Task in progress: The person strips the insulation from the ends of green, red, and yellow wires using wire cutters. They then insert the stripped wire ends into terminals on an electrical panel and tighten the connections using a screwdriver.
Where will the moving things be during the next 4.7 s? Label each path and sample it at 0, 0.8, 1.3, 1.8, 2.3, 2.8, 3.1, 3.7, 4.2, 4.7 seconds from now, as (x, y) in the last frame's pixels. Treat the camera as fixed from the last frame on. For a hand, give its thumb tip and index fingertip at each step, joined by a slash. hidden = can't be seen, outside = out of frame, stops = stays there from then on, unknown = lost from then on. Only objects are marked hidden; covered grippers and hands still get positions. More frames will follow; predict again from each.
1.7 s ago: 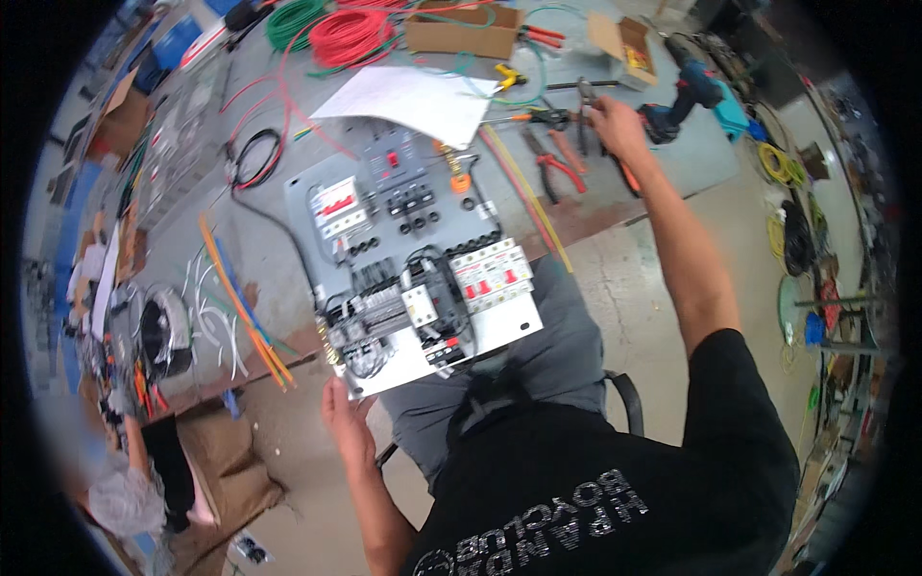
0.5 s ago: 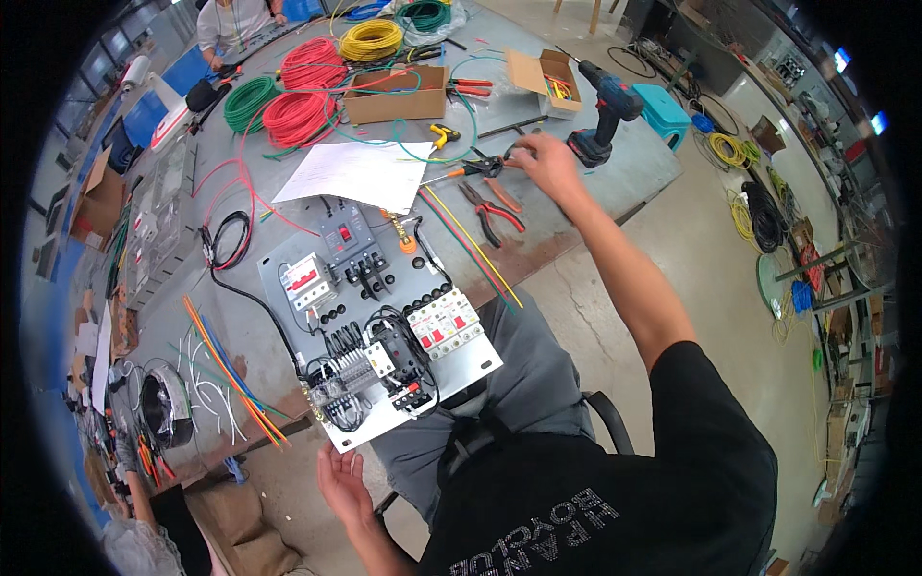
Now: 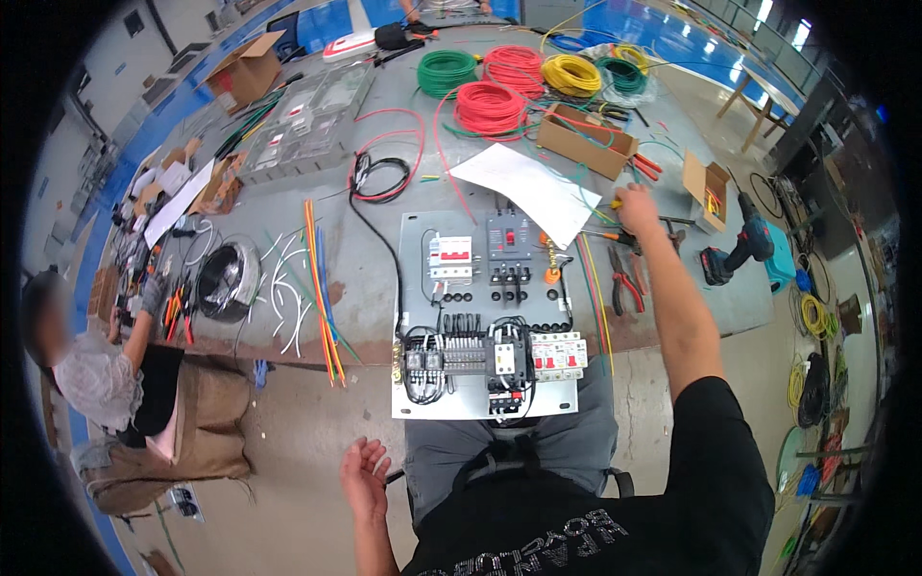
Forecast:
yellow and black T-handle hex key: (617, 204) (526, 208) (498, 219) (499, 225) (500, 230) (490, 244) (473, 238) (509, 241) (498, 236) (498, 232)
left hand: (352, 446)/(363, 439) (509, 258)/(508, 236) (502, 252)/(507, 241) (504, 250)/(507, 242) (504, 254)/(495, 254) (498, 251)/(491, 245) (503, 256)/(494, 243) (510, 259)/(498, 254) (506, 261)/(494, 257) (505, 261)/(490, 257)
right hand: (622, 202)/(616, 193) (514, 217)/(528, 205) (490, 232)/(506, 215) (460, 227)/(496, 224) (501, 193)/(535, 186) (484, 246)/(515, 228) (448, 260)/(477, 229) (491, 229)/(529, 217) (481, 219)/(518, 203) (490, 212)/(534, 202)

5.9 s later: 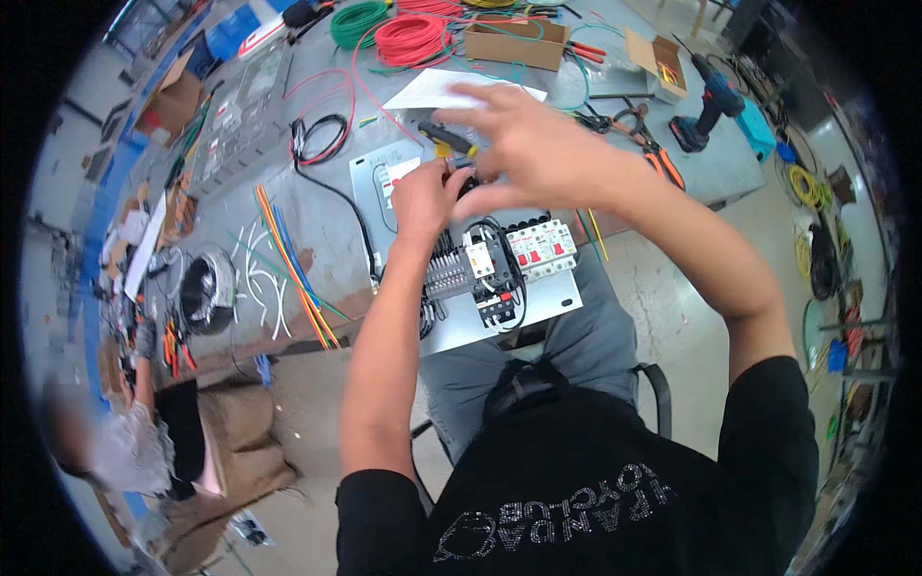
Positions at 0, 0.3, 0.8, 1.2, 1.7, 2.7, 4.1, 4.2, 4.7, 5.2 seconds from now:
yellow and black T-handle hex key: (445, 144) (446, 135) (459, 119) (456, 124) (459, 114) (469, 112) (478, 119) (478, 118) (466, 111) (460, 107)
left hand: (467, 178)/(449, 175) (463, 168)/(450, 174) (469, 181)/(448, 176) (456, 195)/(438, 148) (463, 190)/(440, 147) stops
right hand: (474, 214)/(486, 174) (465, 179)/(493, 156) (438, 156)/(469, 146) (445, 157)/(458, 143) (440, 150)/(474, 147) (453, 156)/(469, 148) (442, 148)/(474, 152) (441, 149)/(475, 152) (449, 151)/(471, 147) (443, 147)/(469, 145)

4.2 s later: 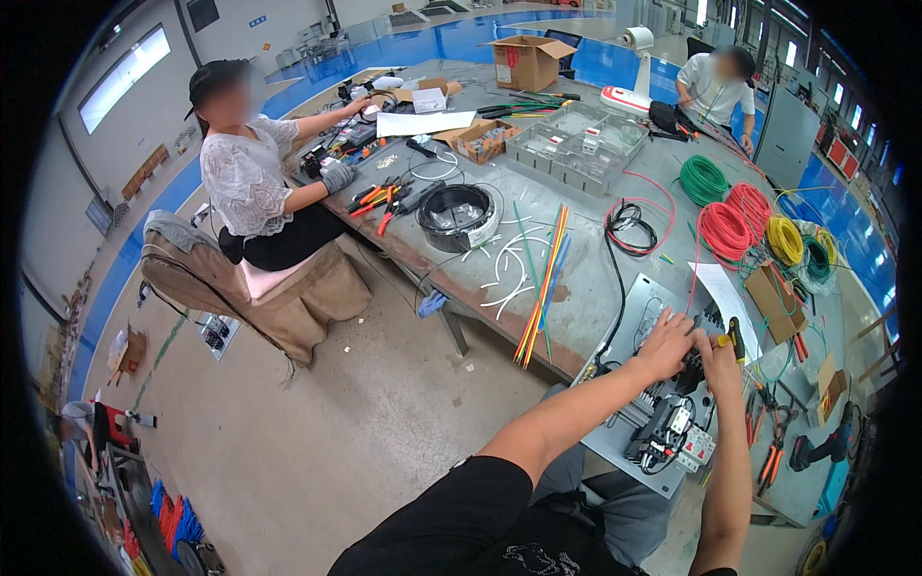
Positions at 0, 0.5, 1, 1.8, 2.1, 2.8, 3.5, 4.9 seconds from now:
yellow and black T-handle hex key: (730, 338) (729, 328) (730, 322) (716, 327) (720, 332) (765, 353) (749, 345) (734, 334)
left hand: (680, 367)/(698, 329) (682, 366)/(700, 328) (681, 366)/(698, 329) (676, 365)/(696, 334) (675, 367)/(693, 342) (669, 345)/(674, 334) (580, 290)/(577, 283) (695, 360)/(694, 351)
right hand: (699, 333)/(708, 354) (699, 339)/(710, 349) (701, 334)/(710, 347) (694, 348)/(698, 348) (696, 348)/(700, 350) (726, 335)/(717, 344) (715, 355)/(718, 366) (750, 324)/(742, 326)

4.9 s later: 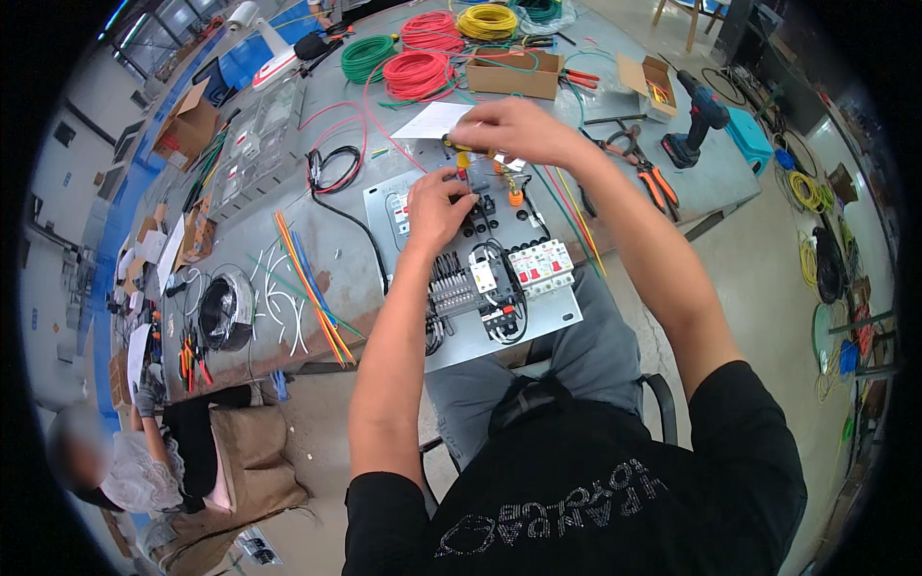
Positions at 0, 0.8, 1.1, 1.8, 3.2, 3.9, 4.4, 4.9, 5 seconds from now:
right hand: (460, 131)/(468, 135) (470, 155)/(480, 144) (471, 159)/(479, 146) (432, 166)/(456, 154) (421, 204)/(440, 179) (501, 137)/(499, 153) (458, 187)/(479, 185) stops

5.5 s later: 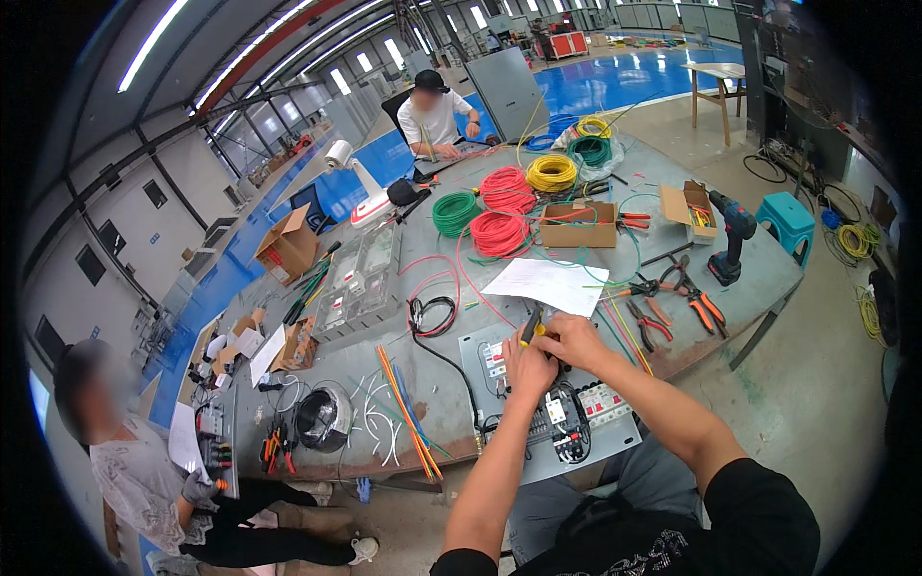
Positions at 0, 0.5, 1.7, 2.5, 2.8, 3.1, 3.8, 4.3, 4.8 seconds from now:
yellow and black T-handle hex key: (533, 328) (542, 317) (540, 315) (549, 309) (548, 312) (539, 302) (535, 322) (523, 309) (553, 313)
right hand: (539, 339)/(545, 335) (539, 341)/(553, 339) (537, 342)/(547, 337) (544, 338)/(557, 336) (547, 343)/(557, 337) (543, 325)/(550, 302) (544, 342)/(551, 322) (522, 317)/(521, 305) (568, 348)/(574, 321)

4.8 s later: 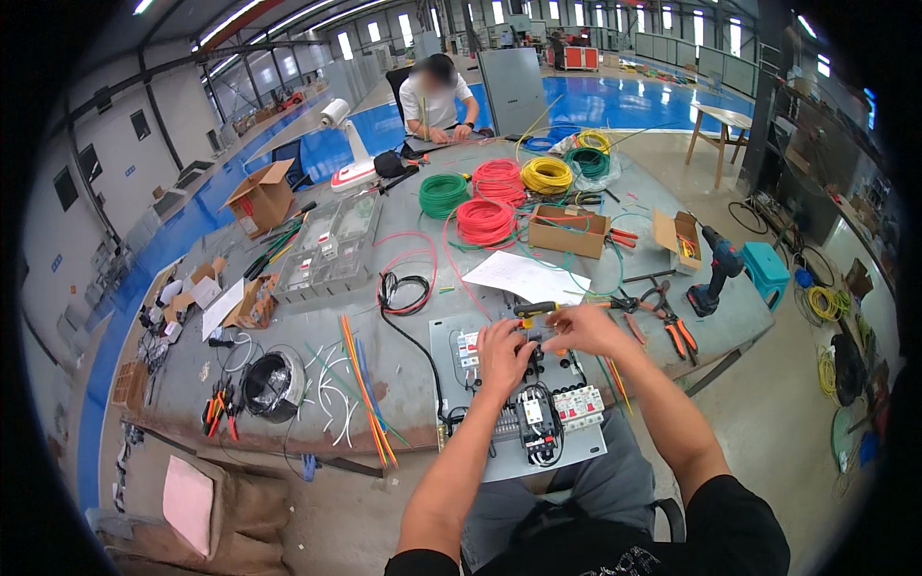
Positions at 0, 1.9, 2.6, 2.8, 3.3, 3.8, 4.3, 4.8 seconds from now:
left hand: (528, 346)/(520, 343) (522, 355)/(512, 324) stops
right hand: (543, 350)/(550, 324) (516, 340)/(525, 336) (515, 338)/(530, 336) (513, 339)/(526, 338) (516, 338)/(527, 335) (515, 335)/(530, 338) (520, 342)/(528, 335) (522, 336)/(543, 337)

